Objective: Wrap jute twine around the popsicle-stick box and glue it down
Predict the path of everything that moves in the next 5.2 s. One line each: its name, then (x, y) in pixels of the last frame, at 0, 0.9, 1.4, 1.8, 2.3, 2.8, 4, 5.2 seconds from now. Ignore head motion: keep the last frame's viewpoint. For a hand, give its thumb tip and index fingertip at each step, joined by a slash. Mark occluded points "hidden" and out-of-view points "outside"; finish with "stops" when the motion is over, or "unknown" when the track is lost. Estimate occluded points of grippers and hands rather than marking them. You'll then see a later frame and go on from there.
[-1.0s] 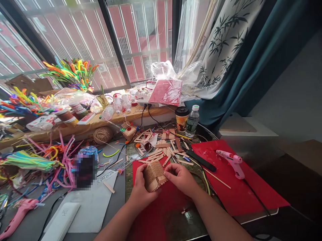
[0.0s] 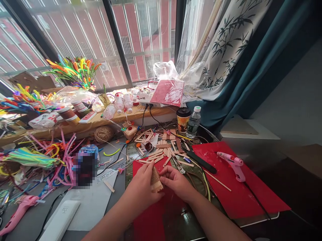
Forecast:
twine-wrapped popsicle-stick box: (156, 180) (150, 183) (157, 181) (151, 180) (150, 181) (150, 183) (150, 185) (149, 185)
jute twine strand: (160, 177) (161, 180) (160, 178) (159, 181) (159, 180) (158, 184) stops
left hand: (160, 194)/(156, 163) (145, 199)/(140, 174) (164, 198)/(160, 166) (154, 191)/(147, 167) (152, 195)/(142, 170) (154, 200)/(152, 169) (154, 197)/(149, 172) (150, 202)/(142, 174)
right hand: (160, 179)/(162, 177) (160, 183)/(162, 180) (158, 181)/(160, 176) (160, 182)/(161, 181) (158, 180)/(161, 181) (158, 186)/(161, 185) (158, 184)/(159, 186) (157, 183)/(156, 180)

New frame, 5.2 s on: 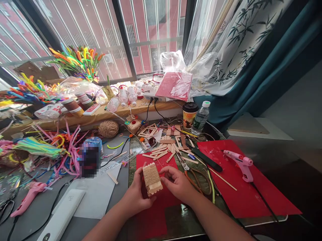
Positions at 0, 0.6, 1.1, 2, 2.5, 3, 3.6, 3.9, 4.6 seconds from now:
jute twine strand: (160, 178) (161, 176) (159, 179) (160, 176) (162, 174) (162, 175) (162, 182) (161, 184) (158, 184)
left hand: (153, 195)/(145, 168) (152, 188)/(147, 163) (143, 193)/(136, 170) (158, 188)/(153, 164) (158, 187)/(154, 163) (152, 188)/(144, 164) (159, 197)/(146, 168) (159, 203)/(146, 163) (159, 196)/(153, 167)
right hand: (161, 178)/(160, 176) (161, 176)/(163, 179) (161, 181)/(160, 183) (162, 177)/(162, 180) (163, 175)/(163, 177) (163, 175)/(163, 177) (163, 180)/(164, 184) (162, 184)/(163, 186) (161, 186)/(160, 189)

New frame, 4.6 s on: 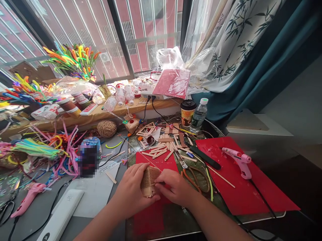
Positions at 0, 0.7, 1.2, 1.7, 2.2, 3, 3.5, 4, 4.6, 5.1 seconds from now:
twine-wrapped popsicle-stick box: (150, 181) (149, 180) (140, 173) (146, 175) (158, 170) (154, 173) (154, 172) (156, 173) (145, 179) (149, 178)
jute twine strand: (155, 183) (160, 179) (162, 173) (164, 169) (165, 170) (162, 175) (162, 173) (161, 172) (158, 178) (157, 178)
left hand: (156, 195)/(150, 166) (154, 191)/(144, 165) (135, 185)/(128, 163) (144, 187)/(136, 166) (166, 185)/(159, 153) (157, 188)/(149, 162) (148, 175)/(148, 162) (163, 185)/(159, 156) (139, 193)/(133, 169) (153, 188)/(149, 164)
right hand: (158, 186)/(156, 188) (162, 181)/(163, 184) (166, 170)/(175, 176) (169, 166)/(175, 171) (167, 169)/(171, 172) (161, 175)/(164, 179) (162, 173)/(163, 172) (161, 173)/(162, 174) (159, 180)/(161, 183) (157, 179)/(159, 182)

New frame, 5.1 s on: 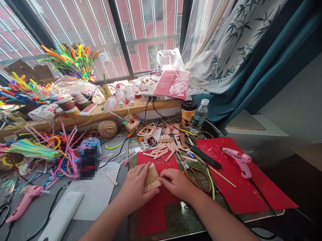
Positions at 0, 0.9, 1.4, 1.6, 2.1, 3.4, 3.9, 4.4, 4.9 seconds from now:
left hand: (156, 189)/(151, 165) (154, 190)/(151, 160) (155, 172)/(153, 169) (153, 172)/(151, 169) (149, 174)/(151, 158) (149, 197)/(150, 171) (151, 189)/(151, 168) (152, 187)/(151, 164) (153, 189)/(144, 164)
right hand: (160, 180)/(161, 183) (164, 177)/(165, 179) (166, 177)/(167, 181) (166, 177)/(168, 181) (161, 178)/(163, 181) (161, 179)/(162, 182) (162, 179)/(162, 182) (161, 178)/(162, 182) (164, 177)/(163, 180)

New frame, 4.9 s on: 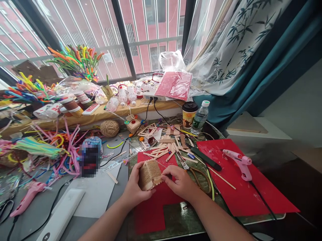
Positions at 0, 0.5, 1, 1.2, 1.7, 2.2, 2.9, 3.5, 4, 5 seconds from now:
twine-wrapped popsicle-stick box: (150, 175) (145, 171) (150, 176) (149, 178) (149, 177) (151, 176) (151, 173) (149, 175) (151, 175) (150, 170)
left hand: (152, 188)/(144, 164) (145, 185)/(139, 162) (154, 193)/(145, 165) (152, 197)/(141, 161) (147, 176)/(151, 163) (158, 178)/(157, 161) (152, 183)/(145, 158) (152, 191)/(148, 163) (149, 179)/(148, 165) (154, 182)/(143, 160)
right hand: (163, 177)/(163, 180) (167, 171)/(168, 175) (159, 179)/(169, 186) (159, 181)/(169, 187) (159, 180)/(168, 187) (158, 180)/(168, 187) (163, 175)/(170, 184) (160, 179)/(166, 184) (162, 174)/(165, 179) (164, 171)/(170, 180)

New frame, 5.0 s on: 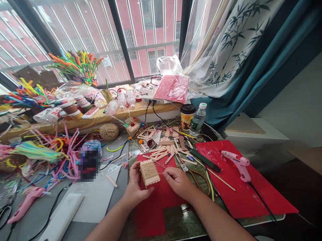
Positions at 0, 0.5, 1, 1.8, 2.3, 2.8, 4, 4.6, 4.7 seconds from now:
jute twine strand: (162, 173) (160, 177) (160, 185) (162, 178) (163, 176) stops
left hand: (153, 184)/(142, 163) (154, 187)/(143, 165) (157, 203)/(148, 163) (150, 184)/(145, 162) (144, 189)/(142, 166) (143, 188)/(142, 166) (155, 183)/(146, 161) (155, 186)/(146, 161) (153, 186)/(146, 164)
right hand: (163, 173)/(169, 182) (160, 178)/(167, 186) (159, 186)/(162, 192) (162, 179)/(166, 186) (163, 177)/(167, 182) (164, 174)/(166, 179) (165, 172)/(165, 178) (164, 175)/(165, 181) (164, 175)/(163, 175)

